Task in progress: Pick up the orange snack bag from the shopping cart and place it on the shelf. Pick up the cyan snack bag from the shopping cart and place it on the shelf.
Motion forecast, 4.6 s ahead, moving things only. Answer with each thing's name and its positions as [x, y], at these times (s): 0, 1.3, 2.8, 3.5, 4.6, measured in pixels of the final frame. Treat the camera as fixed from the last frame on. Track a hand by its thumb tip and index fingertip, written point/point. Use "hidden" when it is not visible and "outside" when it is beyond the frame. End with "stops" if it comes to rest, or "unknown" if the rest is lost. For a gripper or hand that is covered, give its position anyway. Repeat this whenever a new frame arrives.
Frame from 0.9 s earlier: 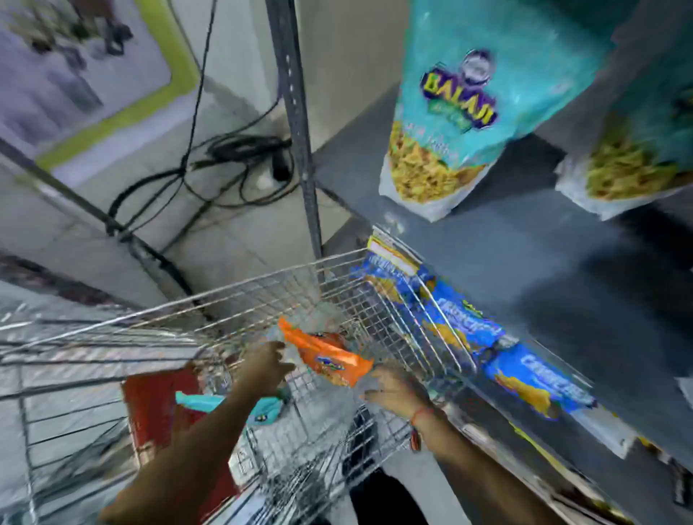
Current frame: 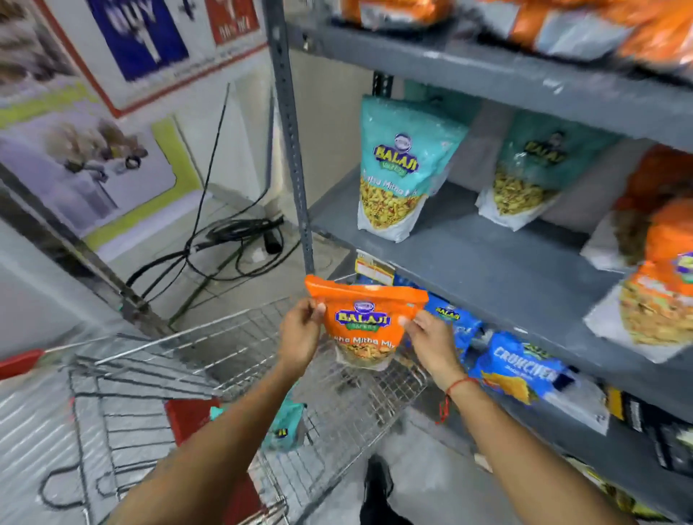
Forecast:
orange Balaji snack bag: [364, 322] outside outside stops
cyan Balaji snack bag: [276, 424] [276, 424] [276, 424] [276, 424] [289, 389]
left hand: [325, 299]/[325, 317] outside outside [233, 344]/[231, 343] [253, 398]/[255, 398]
right hand: [402, 322]/[405, 332] outside outside [313, 349]/[311, 342] [315, 377]/[316, 380]

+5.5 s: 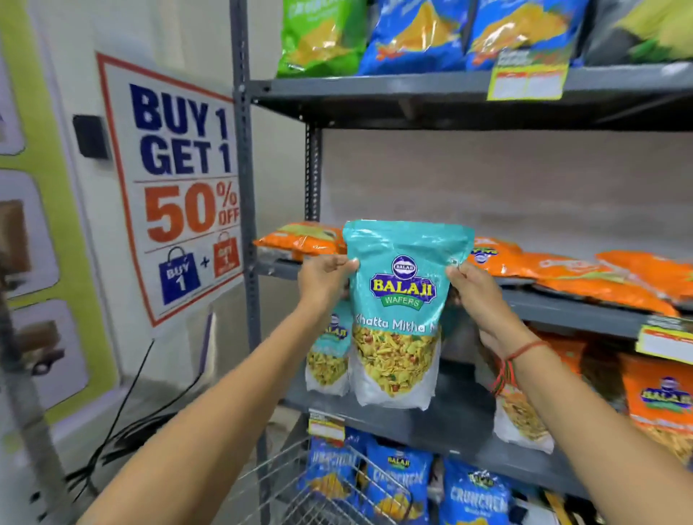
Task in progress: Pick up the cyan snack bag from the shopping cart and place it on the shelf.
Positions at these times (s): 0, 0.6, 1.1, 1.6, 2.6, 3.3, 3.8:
orange Balaji snack bag: [660, 406] [660, 406] [660, 406] [660, 406] [660, 406] [660, 406] [663, 425]
cyan Balaji snack bag: [400, 314] [417, 353] [427, 361] [430, 366] [424, 364] stops
left hand: [357, 262]/[357, 267] [382, 311]/[384, 315] [401, 331]/[403, 332] [421, 360]/[406, 351] [430, 367]/[409, 346] [626, 463]/[608, 434] [645, 456]/[612, 438]
right hand: [446, 266]/[440, 286] [458, 325]/[454, 333] [460, 343]/[454, 347] [443, 364]/[448, 355] [434, 406]/[451, 378] [680, 466]/[683, 448] [668, 474]/[666, 449]

